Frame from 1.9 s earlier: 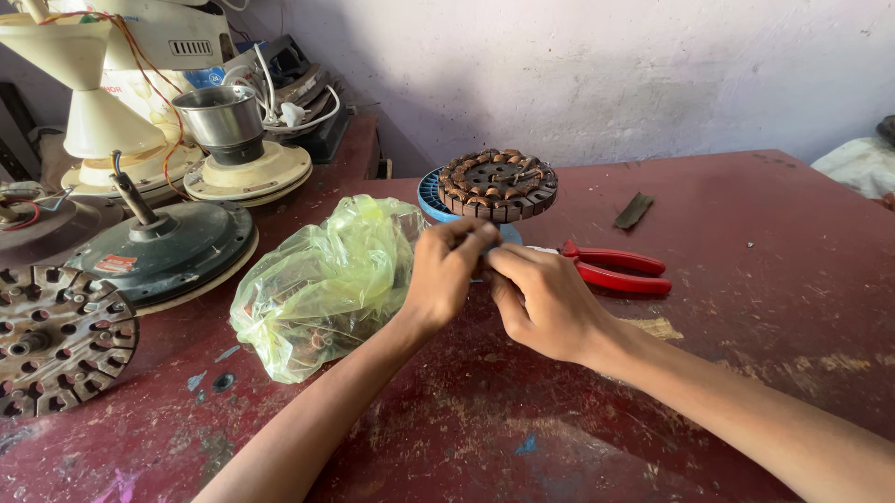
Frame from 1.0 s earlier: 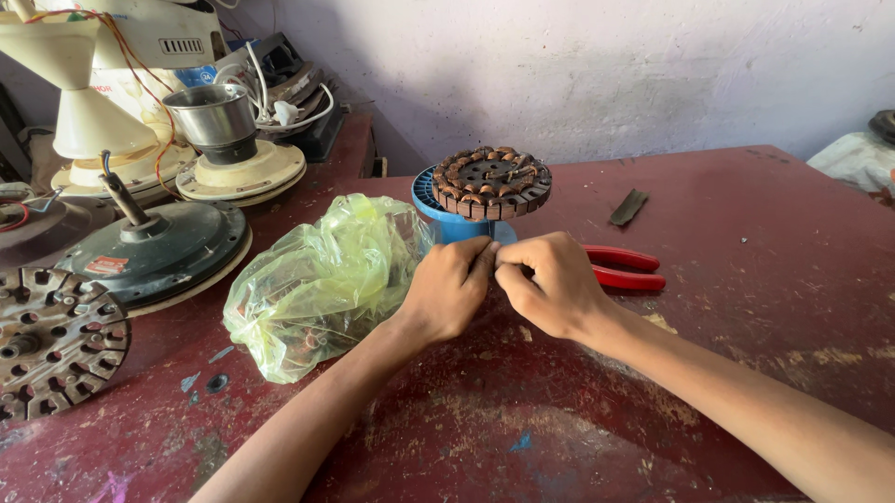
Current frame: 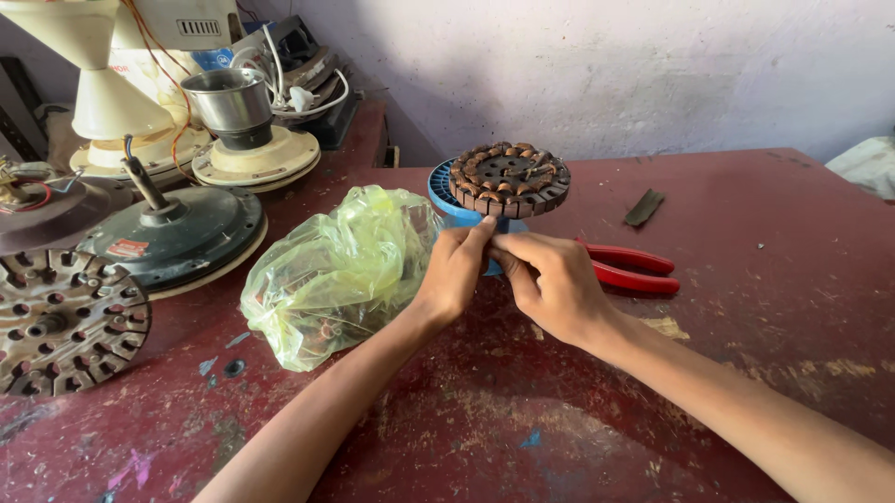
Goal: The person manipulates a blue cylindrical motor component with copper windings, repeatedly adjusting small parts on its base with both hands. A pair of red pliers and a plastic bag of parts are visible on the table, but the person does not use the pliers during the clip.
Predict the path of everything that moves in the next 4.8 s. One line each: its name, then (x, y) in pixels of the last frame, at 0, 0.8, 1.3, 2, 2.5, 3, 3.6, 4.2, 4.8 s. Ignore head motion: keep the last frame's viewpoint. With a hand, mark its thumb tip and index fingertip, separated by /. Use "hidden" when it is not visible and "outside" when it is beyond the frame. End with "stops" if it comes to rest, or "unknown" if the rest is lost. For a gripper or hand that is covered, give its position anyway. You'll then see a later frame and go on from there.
thin copper wire: (489, 238) (494, 270) (498, 267) (514, 263) (482, 259) (499, 282) (519, 267) (514, 243) (497, 244)
left hand: (484, 217)/(492, 260) (497, 251)/(487, 267) (516, 292)/(501, 300) (528, 314)/(514, 312) (469, 238)/(482, 277) (500, 253)/(497, 278) (530, 306)/(517, 307) (498, 256)/(501, 291) (479, 240)/(504, 286)
right hand: (503, 255)/(492, 242) (498, 311)/(498, 313) (500, 256)/(494, 268) (523, 236)/(512, 253) (498, 264)/(496, 264) (502, 312)/(518, 321) (526, 255)/(511, 260) (536, 228)/(520, 234) (525, 238)/(509, 243)

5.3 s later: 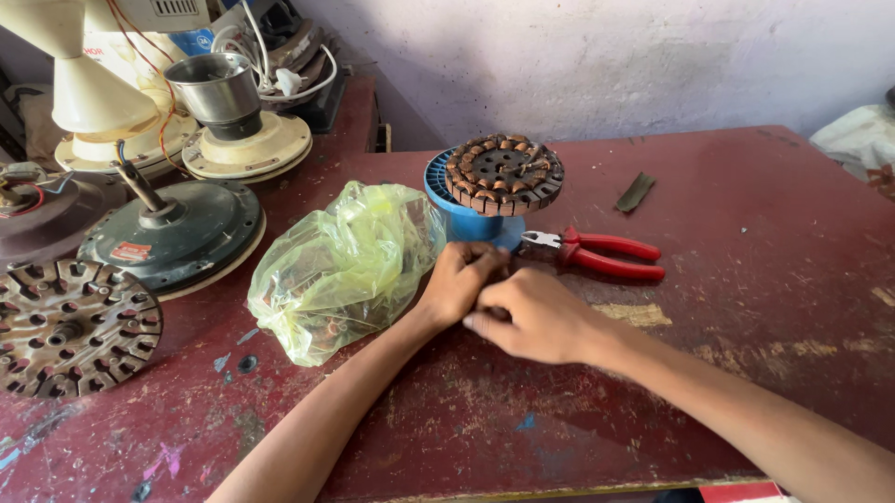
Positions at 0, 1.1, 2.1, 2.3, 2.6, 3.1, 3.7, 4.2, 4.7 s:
thin copper wire: (480, 291) (490, 278) (473, 261) (472, 273) (469, 280) (472, 260) (481, 263) (464, 281) (483, 251)
left hand: (498, 251)/(498, 278) (494, 237)/(481, 278) (463, 217)/(461, 247) (469, 223)/(470, 263) (459, 228)/(459, 238) (451, 216)/(471, 260) (468, 249)/(489, 258) (456, 246)/(469, 263) (470, 238)/(481, 272)
right hand: (479, 327)/(497, 335) (494, 307)/(502, 305) (495, 305)/(498, 267) (462, 325)/(470, 292) (463, 349)/(475, 319) (486, 272)/(486, 258) (481, 286)/(481, 264) (472, 309)/(468, 300) (489, 261)/(487, 264)

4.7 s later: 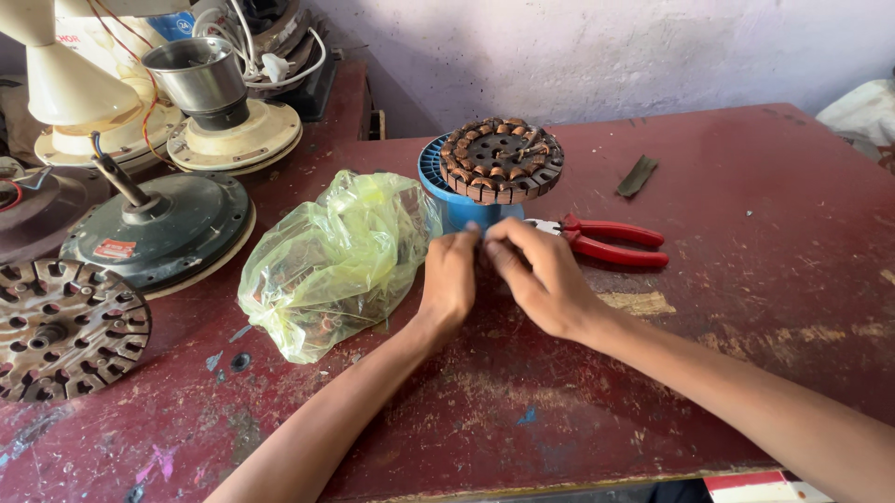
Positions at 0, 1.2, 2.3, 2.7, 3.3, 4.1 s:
thin copper wire: (481, 240) (470, 275) (478, 251) (494, 242) (520, 234) (529, 239)
left hand: (468, 226)/(480, 261) (453, 204)/(466, 237) (476, 217)/(489, 250) (503, 235)/(507, 257) (514, 234)/(504, 296) (521, 248)/(505, 304)
right hand: (488, 250)/(486, 253) (478, 288)/(486, 308) (486, 265)/(480, 252) (511, 245)/(511, 244) (541, 215)/(523, 231) (542, 219)/(530, 238)

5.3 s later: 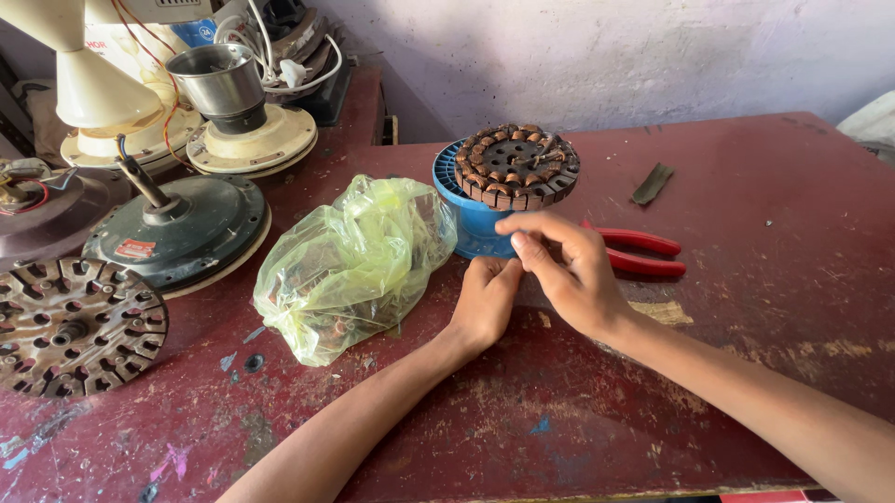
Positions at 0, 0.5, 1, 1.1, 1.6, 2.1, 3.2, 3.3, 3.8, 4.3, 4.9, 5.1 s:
thin copper wire: (513, 247) (522, 253) (497, 246) (493, 255) (498, 232) (506, 229) (527, 225) (525, 224) (522, 223) (510, 227) (497, 264) (496, 268)
left hand: (520, 260)/(514, 296) (518, 273)/(487, 289) (480, 217)/(496, 251) (487, 219)/(505, 248) (484, 229)/(484, 266) (484, 217)/(496, 246) (506, 244)/(513, 277) (507, 240)/(509, 271) (503, 230)/(514, 258) (487, 220)/(507, 267) (505, 228)/(500, 268) (507, 237)/(513, 266)
right hand: (521, 241)/(505, 232) (542, 228)/(537, 253) (509, 251)/(510, 271) (503, 266)/(500, 283) (516, 237)/(502, 237) (528, 222)/(515, 232) (548, 200)/(536, 209) (549, 201)/(537, 210) (546, 202)/(533, 212) (528, 222)/(518, 224) (500, 295)/(502, 299) (495, 303)/(498, 302)

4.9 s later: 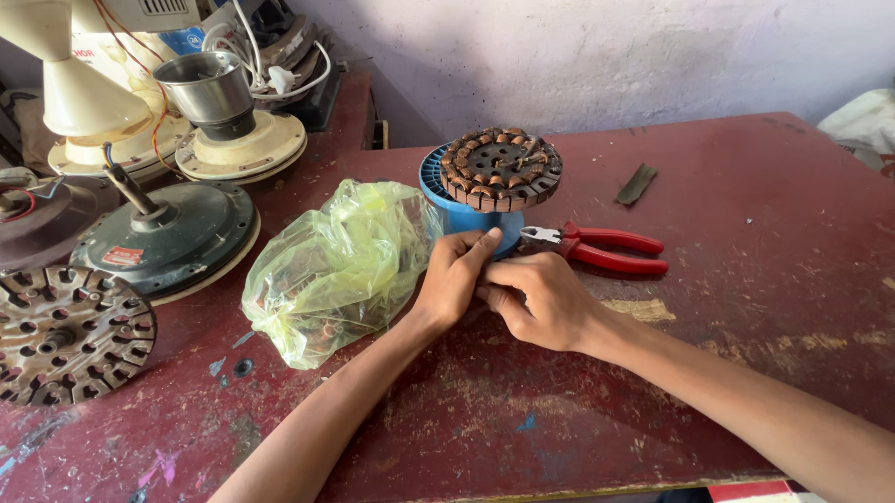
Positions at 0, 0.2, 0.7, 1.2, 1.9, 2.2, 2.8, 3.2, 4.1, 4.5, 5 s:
thin copper wire: (487, 265) (485, 270) (502, 248) (512, 248) (513, 245) (514, 230) (516, 246) (517, 242) (485, 247) (494, 256) (478, 253)
left hand: (494, 230)/(490, 270) (496, 238)/(503, 268) (496, 240)/(506, 267) (523, 273)/(500, 290) (512, 261)/(496, 284) (491, 235)/(478, 272) (512, 267)/(489, 289) (517, 269)/(496, 289) (514, 285)/(506, 288) (530, 296)/(519, 288) (526, 301)/(508, 300)
right hand: (490, 297)/(492, 300) (485, 305)/(488, 303) (513, 242)/(521, 247) (516, 223)/(502, 239) (522, 221)/(511, 240) (535, 212)/(521, 230) (529, 220)/(520, 237) (524, 217)/(516, 228) (497, 234)/(480, 240) (494, 236)/(475, 220) (482, 251)/(477, 253)

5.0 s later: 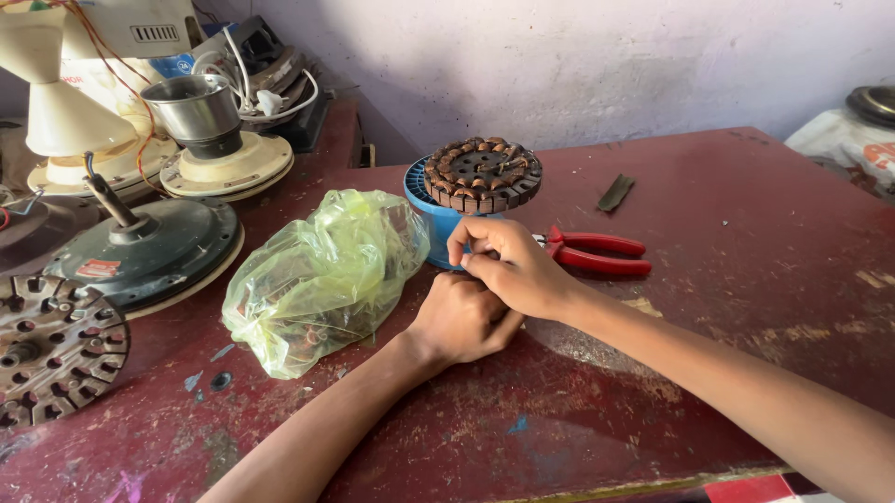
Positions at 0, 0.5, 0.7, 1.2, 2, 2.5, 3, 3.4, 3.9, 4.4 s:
thin copper wire: (466, 265) (486, 269) (482, 276) (464, 270) (444, 270) (440, 268) (451, 268) (471, 280) (531, 271) (521, 260)
left hand: (516, 313)/(497, 313) (527, 328)/(509, 327) (533, 329)/(510, 331) (537, 330)/(518, 328) (527, 327)/(513, 326) (528, 331)/(508, 330) (528, 346)/(511, 343) (539, 347)/(513, 346) (539, 334)/(518, 343) (536, 337)/(509, 344)
right hand: (469, 263)/(464, 265) (484, 255)/(487, 246) (486, 268)/(488, 272) (468, 268)/(461, 255) (439, 265)/(448, 248) (439, 263)/(478, 263) (450, 258)/(491, 271) (470, 284)/(478, 293) (549, 231)/(525, 234) (516, 169)/(512, 175)

